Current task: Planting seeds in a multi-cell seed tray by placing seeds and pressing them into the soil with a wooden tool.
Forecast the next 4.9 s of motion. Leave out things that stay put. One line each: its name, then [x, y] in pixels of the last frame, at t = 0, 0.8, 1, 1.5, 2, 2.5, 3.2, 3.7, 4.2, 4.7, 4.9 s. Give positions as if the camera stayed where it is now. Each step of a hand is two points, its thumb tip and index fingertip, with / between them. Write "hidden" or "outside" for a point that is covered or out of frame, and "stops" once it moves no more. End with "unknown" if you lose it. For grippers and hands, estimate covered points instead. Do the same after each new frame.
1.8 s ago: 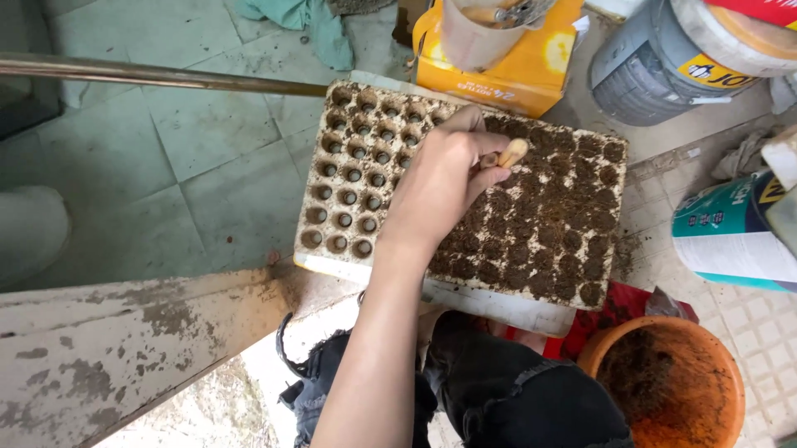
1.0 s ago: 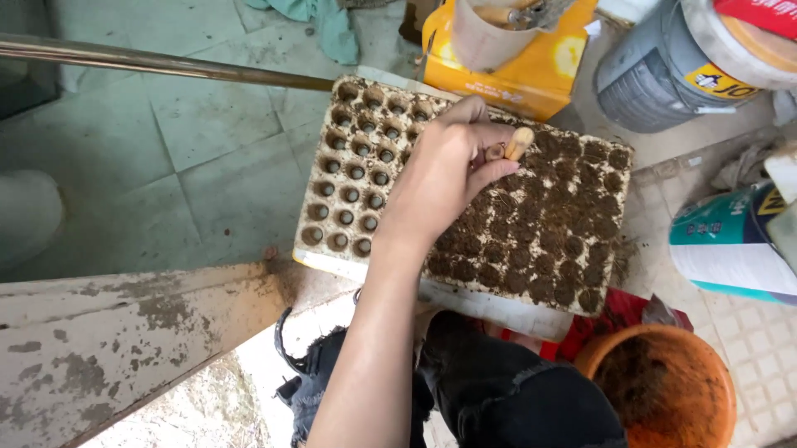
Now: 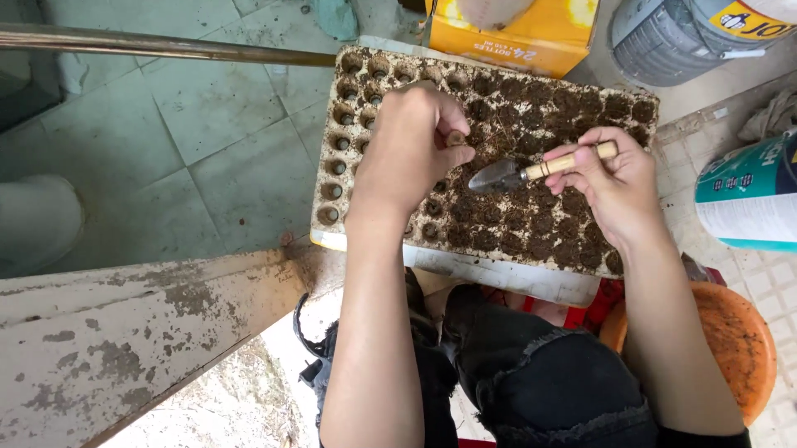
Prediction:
small trowel with pale wooden handle: [538, 171] [543, 166] [540, 169] [545, 176] [553, 179] [542, 169] [529, 173] [535, 166] [533, 168] [530, 173] [532, 166]
left hand: [469, 152]/[468, 146] [465, 160]/[458, 146] [464, 160]/[458, 146] [477, 164]/[476, 154] [475, 154]/[468, 145] [460, 153]/[457, 135] [455, 151]/[450, 133] [460, 155]/[457, 136] stops
right hand: [577, 151]/[575, 145] [586, 150]/[586, 151] [577, 156]/[577, 152] [579, 166]/[583, 162] [593, 173]/[604, 169] [581, 156]/[593, 159] [567, 160]/[576, 166] [574, 156]/[588, 167] [572, 158]/[585, 168] [566, 158]/[579, 169] [572, 152]/[582, 164]

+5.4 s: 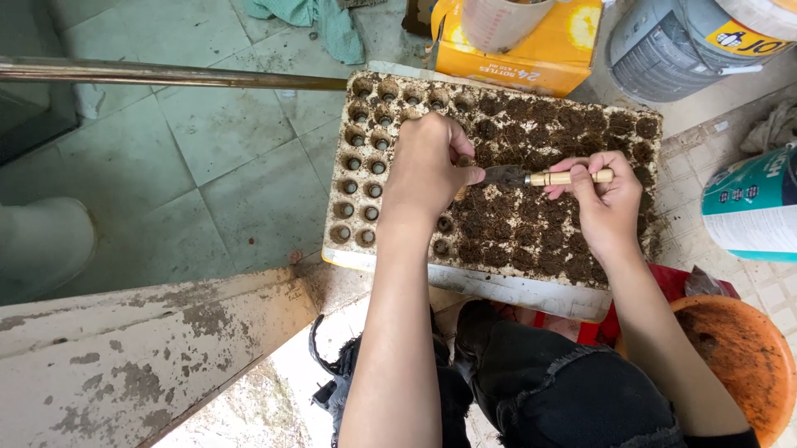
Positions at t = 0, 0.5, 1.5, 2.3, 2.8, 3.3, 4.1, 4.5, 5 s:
small trowel with pale wooden handle: [539, 179] [558, 169] [549, 175] [545, 180] [546, 177] [537, 175] [547, 178] [539, 175] [546, 185]
brown wooden dibber tool: [464, 165] [470, 156] [461, 125] stops
left hand: [484, 177]/[471, 166] [487, 169]/[481, 164] [476, 131]/[466, 119] [472, 136]/[461, 121] [473, 132]/[461, 117] [474, 133]/[463, 118] [477, 132]/[463, 116] [474, 132]/[462, 116] [480, 138]/[468, 126]
right hand: [574, 168]/[583, 176] [603, 152]/[605, 155] [578, 182]/[585, 169] [573, 181]/[572, 176] [570, 175]/[578, 172] [558, 174]/[559, 168] [574, 176]/[579, 172] [562, 177]/[564, 173] [570, 191]/[571, 184]

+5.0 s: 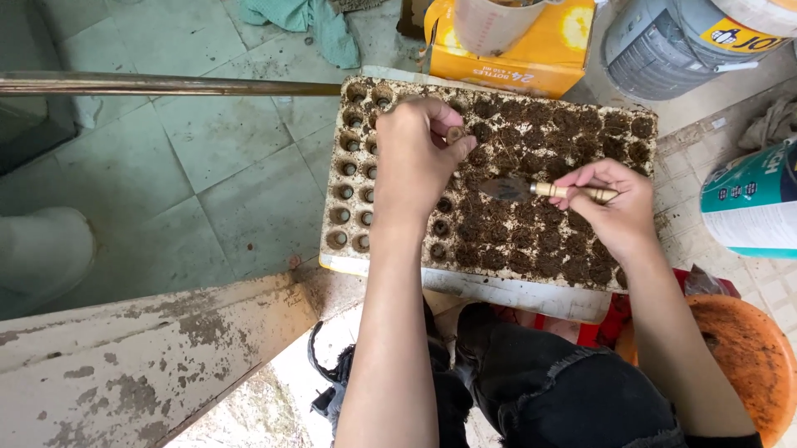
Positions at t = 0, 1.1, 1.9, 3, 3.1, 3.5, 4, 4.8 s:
small trowel with pale wooden handle: [544, 189] [531, 198] [545, 201] [531, 221] [533, 222] [533, 215] [531, 212] [628, 187]
brown wooden dibber tool: [455, 136] [459, 151] [453, 152] [457, 151] [457, 153] [458, 151] [458, 150] [569, 170]
left hand: [476, 145]/[463, 133] [476, 167]/[466, 147] [472, 167]/[462, 146] [476, 166]/[466, 147] [476, 166]/[465, 148] [476, 163]/[470, 154] [478, 162]/[469, 156] [592, 192]/[599, 164]
right hand: [568, 196]/[569, 188] [552, 207]/[555, 203] [568, 201]/[572, 195] [548, 224]/[556, 216] [548, 224]/[556, 216] [550, 216]/[549, 205] [542, 210]/[550, 202] [645, 189]/[665, 181]

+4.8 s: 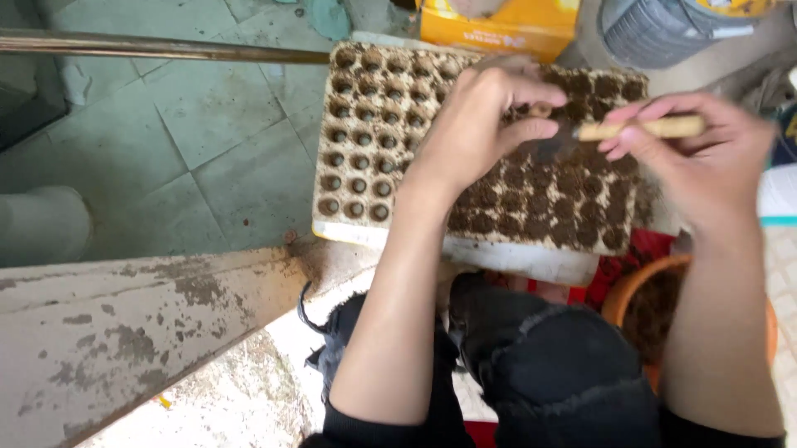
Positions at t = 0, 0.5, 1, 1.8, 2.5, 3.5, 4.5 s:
small trowel with pale wooden handle: [598, 131] outside [741, 408] [766, 422] [747, 405] [742, 400] outside
brown wooden dibber tool: [538, 111] outside hidden hidden hidden hidden hidden
left hand: [559, 132]/[566, 103] outside [755, 359]/[775, 347] [745, 333]/[753, 347] [752, 362]/[780, 378] [731, 340]/[754, 334] [794, 365]/outside
right hand: [614, 132]/[632, 121] outside [757, 411]/[765, 411] outside/[772, 430] [789, 415]/[781, 409] [789, 414]/[777, 407] outside

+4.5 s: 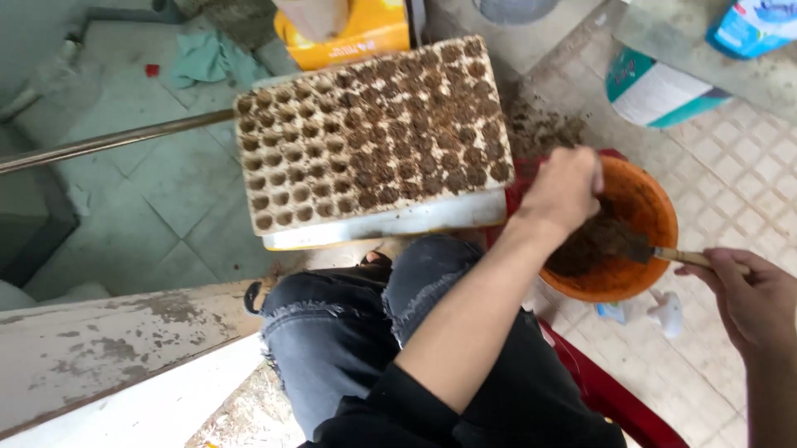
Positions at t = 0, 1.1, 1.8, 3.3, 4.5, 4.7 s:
small trowel with pale wooden handle: [665, 254] [372, 78] [361, 67] [356, 85] [368, 71] [357, 57]
brown wooden dibber tool: hidden [263, 90] [262, 68] [238, 77] [262, 61] [257, 60]
left hand: [586, 204]/[600, 194] [272, 82]/[260, 80] [276, 76]/[261, 78] [257, 85]/[240, 82] [273, 68]/[263, 59] [271, 69]/[259, 59]
right hand: [712, 249]/[704, 259] [391, 63]/[390, 67] [382, 63]/[376, 60] [376, 62]/[373, 61] [387, 49]/[388, 44] [375, 31]/[378, 30]

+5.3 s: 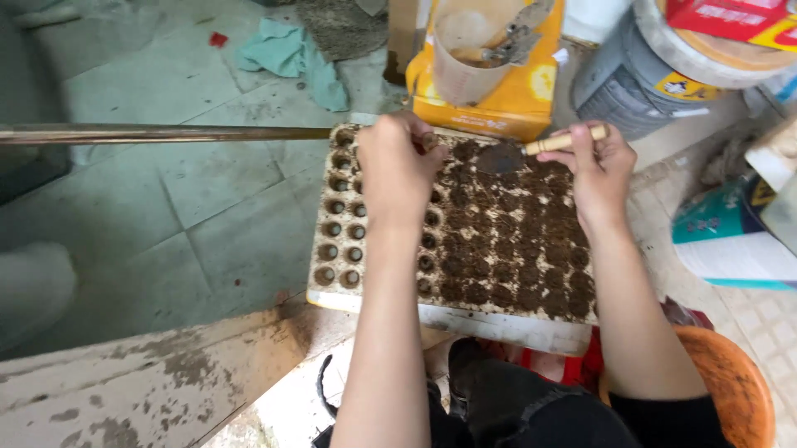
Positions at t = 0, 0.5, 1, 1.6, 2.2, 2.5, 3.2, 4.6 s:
small trowel with pale wooden handle: [537, 147] [514, 162] [512, 166] [513, 172] [508, 179] [512, 173] [510, 146] [526, 138]
right hand: [585, 124]/[579, 126] [552, 143]/[547, 146] [555, 146]/[552, 152] [549, 150]/[547, 154] [542, 156]/[538, 162] [551, 149]/[543, 155] [551, 130]/[546, 137] [571, 124]/[562, 128]

